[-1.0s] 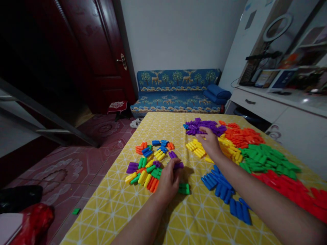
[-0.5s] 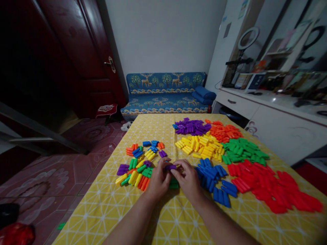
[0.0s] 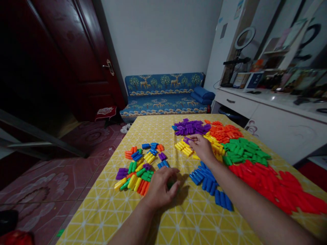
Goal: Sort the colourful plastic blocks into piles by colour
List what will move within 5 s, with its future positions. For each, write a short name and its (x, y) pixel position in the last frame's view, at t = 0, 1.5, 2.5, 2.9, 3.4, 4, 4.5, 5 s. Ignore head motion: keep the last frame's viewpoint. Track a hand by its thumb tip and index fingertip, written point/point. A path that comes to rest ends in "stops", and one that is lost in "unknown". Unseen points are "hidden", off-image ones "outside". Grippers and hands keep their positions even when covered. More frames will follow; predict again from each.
orange block: (134, 150) hidden (188, 164) (184, 164) (187, 165) (183, 164) stops
orange block: (129, 154) hidden (170, 164) (176, 166) (169, 164) (175, 169) stops
right hand: (189, 141)/(190, 139) (174, 172)/(173, 165) (186, 166)/(188, 156) (184, 167)/(183, 158) stops

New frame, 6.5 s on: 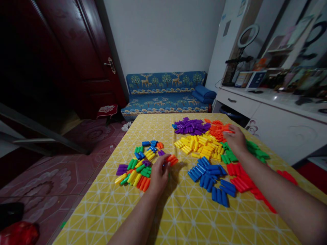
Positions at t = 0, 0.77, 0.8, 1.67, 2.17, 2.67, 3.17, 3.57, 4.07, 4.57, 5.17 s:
orange block: (172, 161) (185, 166) (188, 163) hidden hidden hidden hidden hidden hidden hidden hidden
orange block: (160, 146) (160, 146) (160, 146) (160, 146) (160, 146) (163, 148) (165, 150) (164, 150) (181, 167) (178, 169) (177, 169)
red-orange block: hidden hidden hidden hidden hidden (156, 175) (156, 175) (156, 175) (156, 175) (156, 173) (170, 169)
left hand: (170, 163)/(171, 155) (176, 169)/(177, 163) (175, 168)/(177, 163) (167, 163)/(170, 160) (162, 153)/(167, 147) (159, 148)/(164, 147) (161, 150)/(165, 147) (160, 151)/(163, 148) (179, 172)/(180, 164) (158, 174)/(159, 167) (169, 164)/(168, 166)
right hand: (222, 132)/(226, 127) (185, 166)/(183, 160) (187, 163)/(186, 157) (174, 168)/(175, 158) (172, 173)/(170, 165) (172, 172)/(170, 165) (172, 172)/(171, 164) (172, 172)/(171, 165) (180, 166)/(179, 160) (178, 167)/(177, 162) (175, 169)/(174, 161)

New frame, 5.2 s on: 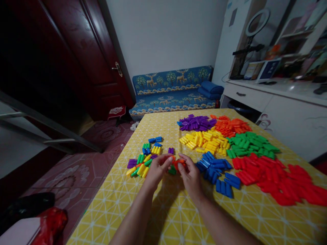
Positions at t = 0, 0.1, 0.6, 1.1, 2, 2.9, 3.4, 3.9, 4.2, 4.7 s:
orange block: (181, 162) (182, 167) (202, 150) hidden hidden hidden hidden hidden hidden hidden
red-orange block: (174, 161) (176, 161) (199, 157) hidden hidden hidden hidden hidden hidden hidden
blue block: (169, 158) (169, 158) (169, 158) (169, 158) (169, 158) (169, 157) (183, 158) (204, 157) hidden hidden
left hand: (173, 158)/(173, 160) (172, 156)/(175, 167) (183, 166)/(185, 158) (183, 166)/(187, 164) (156, 156)/(147, 149) (166, 156)/(162, 160) (181, 167)/(178, 170) (187, 179)/(187, 174) (185, 177)/(187, 174) (184, 176)/(186, 174)
right hand: (179, 162)/(178, 155) (176, 166)/(175, 157) (199, 148)/(200, 149) (255, 106)/(234, 111) (175, 165)/(176, 153) (174, 161)/(176, 152) (180, 157)/(181, 152) (197, 158)/(202, 155) (201, 148)/(202, 145) (187, 157)/(186, 157)

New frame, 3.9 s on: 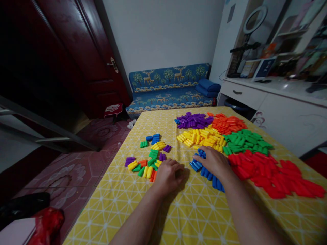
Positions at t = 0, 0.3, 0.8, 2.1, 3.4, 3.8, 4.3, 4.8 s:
yellow block: (161, 145) (161, 145) (161, 145) hidden (173, 147) (176, 154) (183, 153) (201, 145)
yellow block: (155, 148) (155, 148) (155, 148) hidden (175, 155) (171, 153) (180, 157) (174, 152)
left hand: (184, 176)/(185, 171) (183, 174)/(185, 171) (182, 173)/(184, 171) (162, 144)/(164, 142) (173, 148)/(172, 157) (175, 156)/(175, 160) (186, 158)/(182, 155) (180, 154)/(173, 148)
right hand: (195, 155)/(199, 152) (199, 145)/(200, 142) (185, 154)/(183, 155) (174, 156)/(171, 159) (181, 153)/(183, 145) (182, 153)/(183, 146) (184, 153)/(184, 151) (196, 140)/(196, 139)

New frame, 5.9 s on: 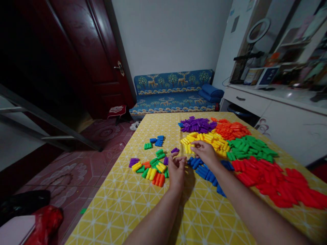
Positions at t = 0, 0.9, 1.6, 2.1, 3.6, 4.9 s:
bunch of blue blocks: (158, 141) (158, 141) (161, 140) (175, 147) (178, 160) (178, 161)
left hand: (185, 158)/(178, 154) (178, 156)/(181, 152) (166, 146)/(165, 139) (173, 138)/(174, 141) (173, 154)/(176, 148) (179, 155)/(180, 147)
right hand: (191, 147)/(191, 144) (180, 159)/(177, 158) (175, 162)/(172, 161) (184, 155)/(180, 153) (196, 164)/(190, 159) (188, 161)/(186, 157)

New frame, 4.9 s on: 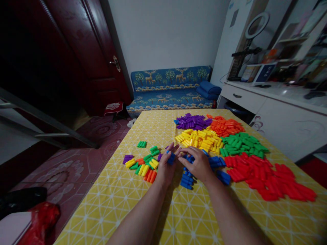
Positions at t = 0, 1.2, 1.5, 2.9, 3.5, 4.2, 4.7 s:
bunch of blue blocks: (171, 158) (173, 157) (178, 156) (181, 158) (185, 161) hidden hidden
light blue block: (176, 122) (176, 122) (176, 122) (173, 121) (191, 153) hidden hidden
left hand: (172, 152)/(173, 144) (179, 155)/(175, 144) (176, 153)/(176, 145) (184, 158)/(185, 151) (180, 158)/(182, 152) (164, 153)/(166, 148) (169, 151)/(171, 150)
right hand: (181, 157)/(179, 154) (177, 163)/(170, 151) (178, 160)/(175, 149) (174, 124)/(175, 123) (189, 153)/(188, 155) (178, 160)/(175, 161) (177, 160)/(175, 161)

